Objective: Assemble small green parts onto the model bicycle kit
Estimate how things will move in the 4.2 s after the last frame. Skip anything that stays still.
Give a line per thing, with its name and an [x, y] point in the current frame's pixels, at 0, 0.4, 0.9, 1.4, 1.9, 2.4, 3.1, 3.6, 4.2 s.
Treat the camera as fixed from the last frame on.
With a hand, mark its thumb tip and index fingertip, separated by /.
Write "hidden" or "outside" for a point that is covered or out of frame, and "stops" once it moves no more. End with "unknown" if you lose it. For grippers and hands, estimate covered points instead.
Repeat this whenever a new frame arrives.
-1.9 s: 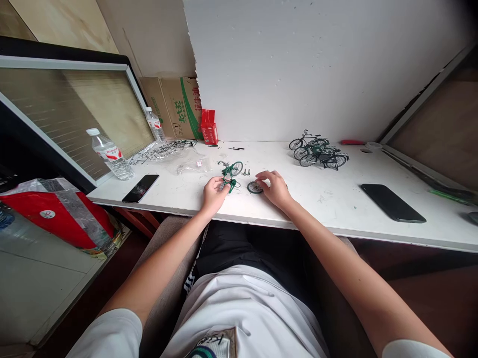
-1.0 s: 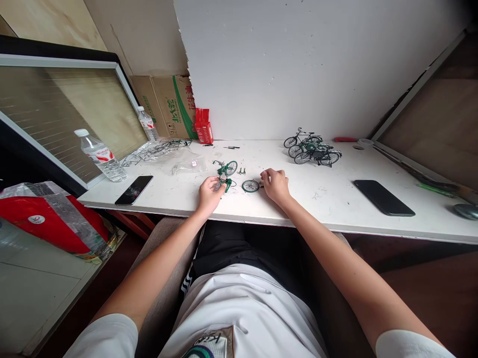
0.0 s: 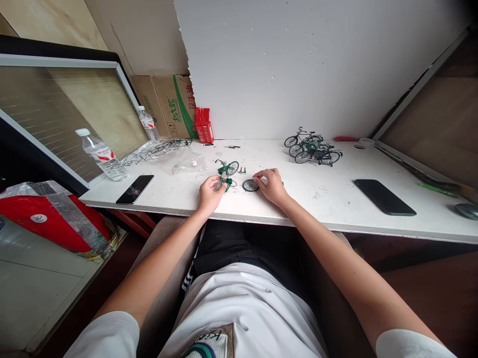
green model bicycle, partly assembled: [226, 175] [227, 176] [227, 176] [227, 175] [225, 175] [215, 169] [222, 173] stops
left hand: [227, 184]/[222, 178] [227, 184]/[222, 178] [227, 184]/[222, 179] [227, 184]/[223, 179] [225, 182]/[220, 178] [215, 175]/[209, 172] [220, 179]/[213, 172] stops
right hand: [255, 178]/[253, 180] [252, 180]/[249, 182] [251, 182]/[251, 184] [256, 178]/[254, 178] [261, 177]/[259, 176] [265, 180]/[265, 171] [258, 174]/[255, 172] [249, 173]/[247, 176] [246, 173]/[247, 178]

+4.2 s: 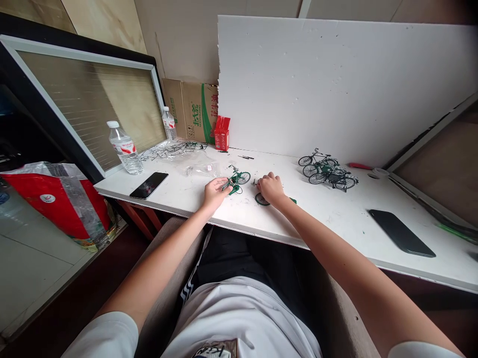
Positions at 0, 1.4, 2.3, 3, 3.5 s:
small green pedal part: [255, 182] [231, 190] [233, 192] [234, 191] hidden
right hand: [258, 185]/[258, 190] [231, 189]/[236, 198] [232, 191]/[237, 200] [235, 191]/[236, 196] [234, 196]/[236, 189]

